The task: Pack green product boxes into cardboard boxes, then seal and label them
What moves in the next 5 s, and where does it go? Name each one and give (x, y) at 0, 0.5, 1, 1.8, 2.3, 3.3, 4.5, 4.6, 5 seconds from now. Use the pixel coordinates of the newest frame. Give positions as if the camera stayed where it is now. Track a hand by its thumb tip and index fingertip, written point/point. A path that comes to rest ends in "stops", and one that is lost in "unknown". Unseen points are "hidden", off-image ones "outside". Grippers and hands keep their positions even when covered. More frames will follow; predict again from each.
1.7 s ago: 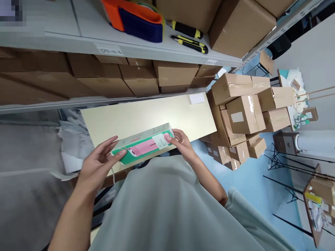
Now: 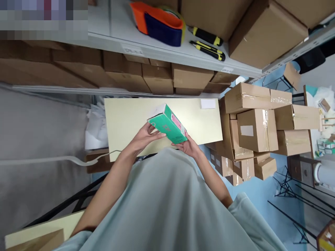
green product box: (168, 125) (139, 123) (122, 124) (107, 127) (99, 132) (94, 136) (91, 147) (94, 145) (92, 144)
left hand: (167, 134)/(162, 121) (138, 130)/(133, 126) (108, 146)/(121, 131) (94, 152)/(105, 138) (93, 155)/(103, 145) (97, 155)/(89, 141) (79, 175)/(89, 156) (95, 169)/(87, 155) (92, 166)/(74, 151)
right hand: (184, 129)/(175, 136) (146, 143)/(158, 128) (131, 143)/(142, 130) (109, 139)/(128, 127) (98, 143)/(120, 124) (87, 126)/(111, 108) (95, 135)/(110, 118) (97, 134)/(110, 119) (99, 133)/(106, 119)

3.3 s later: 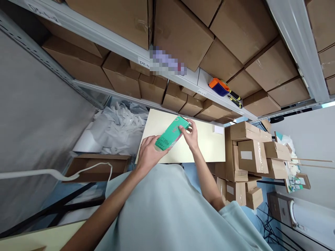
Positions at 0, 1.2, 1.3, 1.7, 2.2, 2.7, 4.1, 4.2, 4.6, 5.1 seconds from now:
green product box: (172, 134) (173, 139) (172, 138) (172, 137) (172, 135) (167, 146) (175, 138) (174, 139) (171, 140) (159, 125)
left hand: (170, 147)/(163, 137) (168, 156)/(158, 147) (168, 156)/(157, 146) (166, 154)/(153, 142) (151, 148)/(151, 148) (156, 137)/(165, 138) (171, 144)/(167, 145) (171, 143)/(167, 144) (166, 151)/(163, 149) (151, 134)/(153, 135)
right hand: (179, 126)/(186, 120) (188, 132)/(187, 125) (188, 132)/(186, 125) (187, 132)/(186, 125) (187, 131)/(183, 124) (171, 159)/(164, 154) (175, 129)/(173, 134) (174, 131)/(172, 135) (175, 128)/(172, 132) (160, 122)/(163, 122)

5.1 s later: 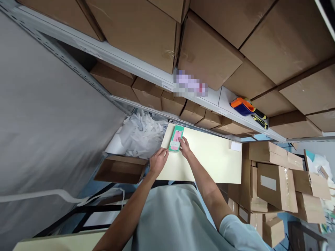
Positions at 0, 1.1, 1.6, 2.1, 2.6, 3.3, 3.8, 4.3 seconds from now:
brown cardboard shipping box: hidden hidden hidden hidden hidden outside (196, 165) (193, 169)
left hand: (169, 152)/(171, 152) outside outside unknown
right hand: (178, 138)/(180, 137) outside outside outside unknown

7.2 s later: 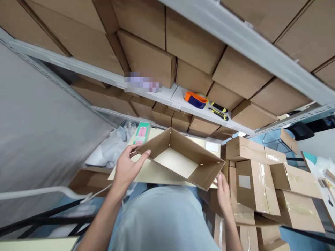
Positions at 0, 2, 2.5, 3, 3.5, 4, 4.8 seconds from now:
brown cardboard shipping box: (179, 159) hidden hidden (184, 152) (178, 163) (179, 160) (177, 164)

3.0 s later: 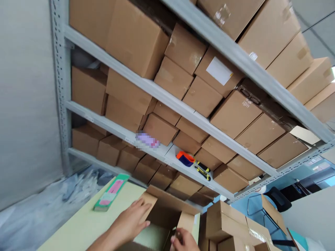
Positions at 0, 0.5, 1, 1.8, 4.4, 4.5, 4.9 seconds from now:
brown cardboard shipping box: (165, 222) (156, 243) (156, 237) (146, 250) outside (152, 238) (156, 222)
left hand: (144, 222)/(151, 207) (148, 203)/(146, 195) (151, 201)/(148, 200) (148, 224)/(140, 202) unknown
right hand: (173, 236)/(173, 238) (182, 241)/(189, 236) (194, 234)/(202, 226) (193, 236)/(194, 231) (183, 221)/(188, 223) (187, 212)/(193, 212) (186, 164)/(190, 159)

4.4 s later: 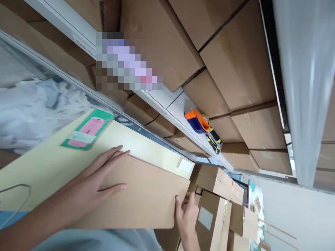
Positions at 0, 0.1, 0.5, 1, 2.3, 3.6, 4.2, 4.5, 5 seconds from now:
brown cardboard shipping box: (139, 194) (142, 191) (147, 190) (136, 187) (136, 187) (136, 187) (136, 187) (136, 187) (131, 187)
orange and blue tape dispenser: (197, 121) (197, 121) (197, 120) (196, 122) outside (188, 210) (169, 204) (161, 210) (157, 212)
right hand: (180, 196)/(185, 196) (187, 192)/(194, 190) (198, 132)/(205, 126) (197, 136)/(200, 130) outside (188, 246)/(191, 231) (165, 226)/(169, 218) (157, 231)/(163, 220) (151, 234)/(161, 224)

